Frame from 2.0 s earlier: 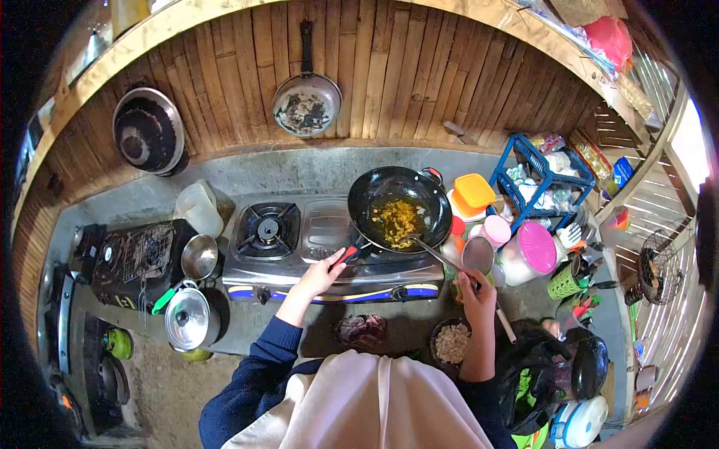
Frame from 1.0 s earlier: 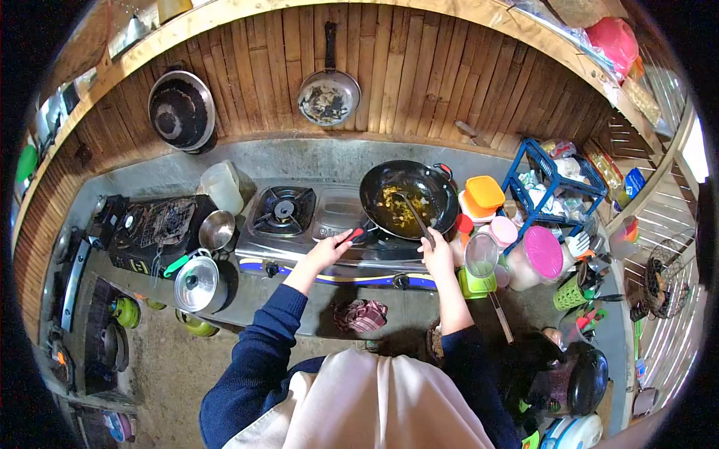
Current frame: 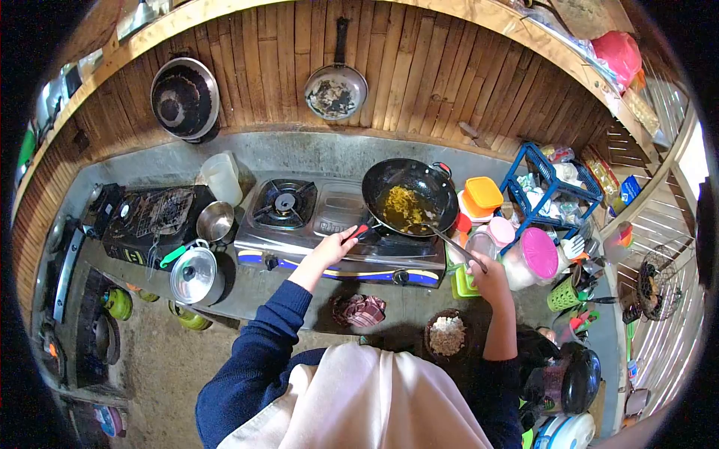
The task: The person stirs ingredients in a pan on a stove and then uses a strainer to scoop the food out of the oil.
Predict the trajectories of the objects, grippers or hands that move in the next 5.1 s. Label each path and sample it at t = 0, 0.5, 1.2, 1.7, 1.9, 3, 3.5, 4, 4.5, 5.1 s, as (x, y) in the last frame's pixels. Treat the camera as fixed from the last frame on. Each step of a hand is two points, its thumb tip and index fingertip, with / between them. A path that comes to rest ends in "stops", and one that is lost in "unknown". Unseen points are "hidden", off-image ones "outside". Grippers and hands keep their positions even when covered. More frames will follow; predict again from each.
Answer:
metal spatula with dark handle: (449, 242) (427, 229) (422, 215) (445, 242) (447, 246) (434, 225) (452, 241) (429, 228) (431, 210) (444, 239)
right hand: (471, 264)/(471, 253) (443, 255)/(442, 241) (433, 243)/(436, 231) (465, 264)/(465, 256) (469, 264)/(469, 256) (445, 247)/(447, 238) (478, 258)/(476, 253) (453, 249)/(453, 240) (443, 233)/(445, 225) (461, 268)/(462, 260)

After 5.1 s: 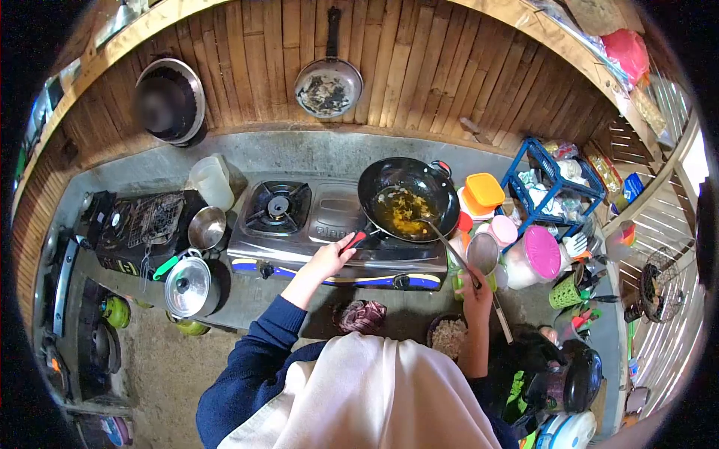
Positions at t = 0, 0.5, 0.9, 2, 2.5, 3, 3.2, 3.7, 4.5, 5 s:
metal spatula with dark handle: (447, 246) (454, 257) (447, 253) (447, 231) (451, 251) (458, 256) (456, 254) (441, 241) (434, 220) (448, 248)
right hand: (465, 277)/(467, 267) (480, 286)/(480, 278) (477, 284)/(477, 276) (463, 260)/(465, 249) (477, 278)/(477, 270) (488, 282)/(486, 274) (488, 279)/(485, 272) (470, 264)/(468, 256) (452, 246)/(452, 235) (470, 274)/(471, 264)

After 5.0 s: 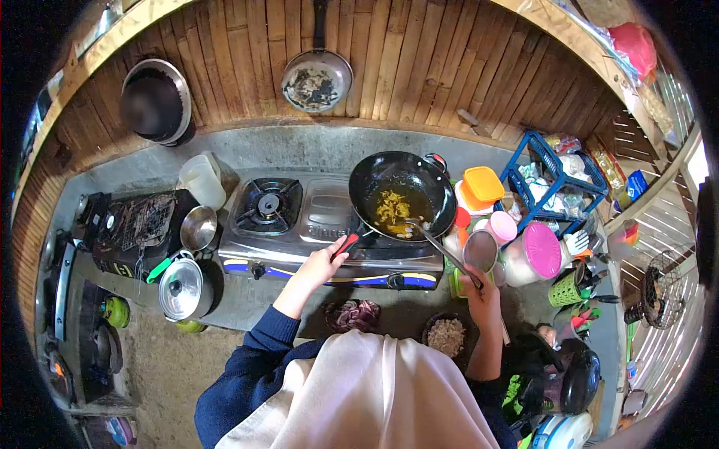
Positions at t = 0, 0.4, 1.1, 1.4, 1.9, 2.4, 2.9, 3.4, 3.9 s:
metal spatula with dark handle: (443, 250) (447, 257) (437, 249) (423, 235) (421, 211) (438, 236) (454, 253) (452, 257) (425, 231)
right hand: (465, 279)/(466, 268) (476, 288)/(475, 277) (463, 276)/(465, 266) (444, 258)/(445, 248) (434, 232)/(437, 223) (461, 267)/(463, 258) (476, 281)/(478, 271) (480, 285)/(481, 274) (445, 258)/(446, 249)

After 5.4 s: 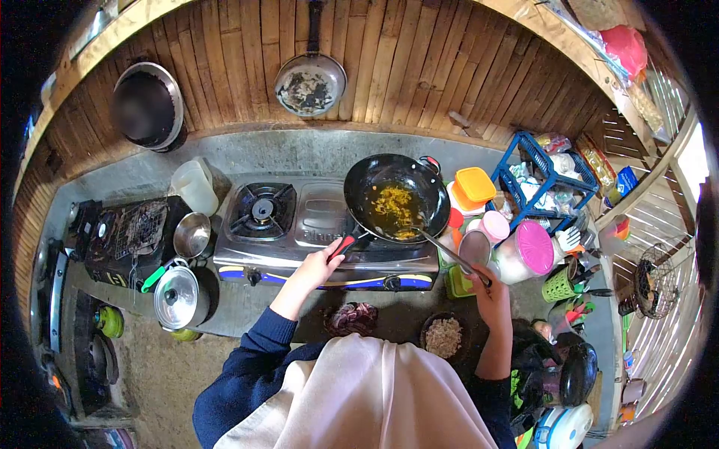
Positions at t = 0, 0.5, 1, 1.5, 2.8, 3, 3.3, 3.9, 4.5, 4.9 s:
metal spatula with dark handle: (447, 251) (444, 250) (439, 249) (417, 237) (448, 253) (451, 257) (453, 256) (431, 244) (413, 221) (424, 225)
right hand: (473, 275)/(474, 267) (477, 274)/(474, 267) (469, 272)/(470, 265) (437, 262)/(440, 252) (471, 280)/(473, 270) (476, 282)/(477, 273) (482, 279)/(483, 270) (453, 267)/(459, 256) (428, 243)/(430, 233) (440, 249)/(441, 239)

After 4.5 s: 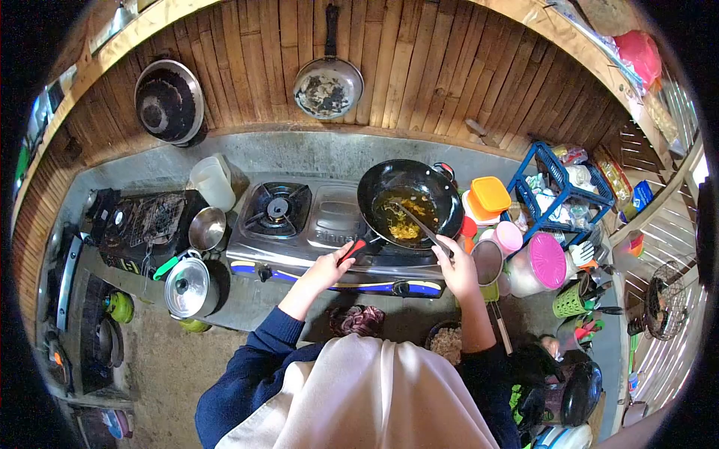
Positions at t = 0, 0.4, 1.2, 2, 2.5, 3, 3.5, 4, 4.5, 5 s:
metal spatula with dark handle: (422, 227) (434, 231) (455, 261) (425, 229) (437, 234) (460, 261) (439, 238) (423, 231) (424, 241) (424, 240)
right hand: (436, 250)/(439, 240) (447, 256)/(450, 246) (480, 287)/(482, 277) (438, 256)/(441, 244) (451, 264)/(455, 251) (480, 287)/(481, 278) (453, 264)/(454, 252) (428, 263)/(435, 249) (443, 273)/(439, 267) (398, 291)/(408, 290)

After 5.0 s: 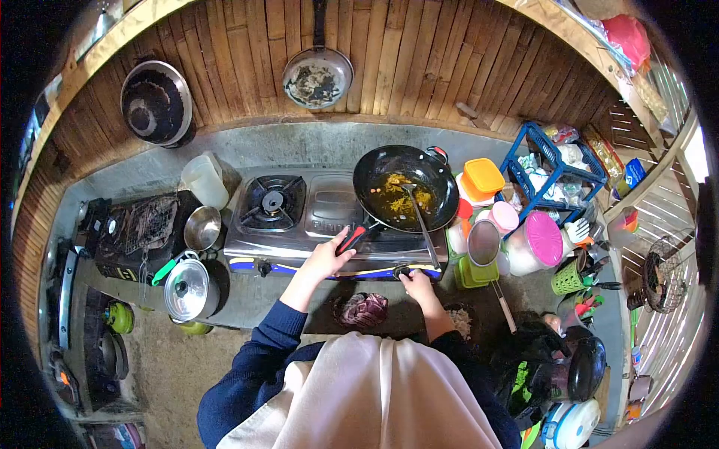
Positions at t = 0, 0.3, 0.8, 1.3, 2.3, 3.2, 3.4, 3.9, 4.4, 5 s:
metal spatula with dark handle: (421, 222) (421, 222) (421, 222) (419, 223) (401, 211) (365, 183) (358, 182) (360, 190) (358, 195) (361, 182)
long-handled mesh strainer: (489, 260) (489, 260) (489, 260) (503, 264) (525, 276) (459, 182) (422, 161) (436, 160) (417, 168) (418, 187)
left hand: (355, 253)/(346, 229) (349, 253)/(337, 226) (341, 245)/(329, 222) (426, 258)/(428, 258) (411, 235)/(400, 240) (344, 203)/(348, 191) (331, 200)/(336, 189) (335, 200)/(340, 190) (337, 203)/(342, 194) (336, 193)/(339, 184)
right hand: (399, 276)/(408, 275) (398, 279)/(407, 276) (411, 284)/(416, 284) (508, 301)/(519, 296) (495, 315)/(497, 319) (481, 255)/(483, 242) (459, 226)/(461, 209) (466, 204)/(465, 193) (451, 214)/(447, 210) (450, 225)/(449, 228)

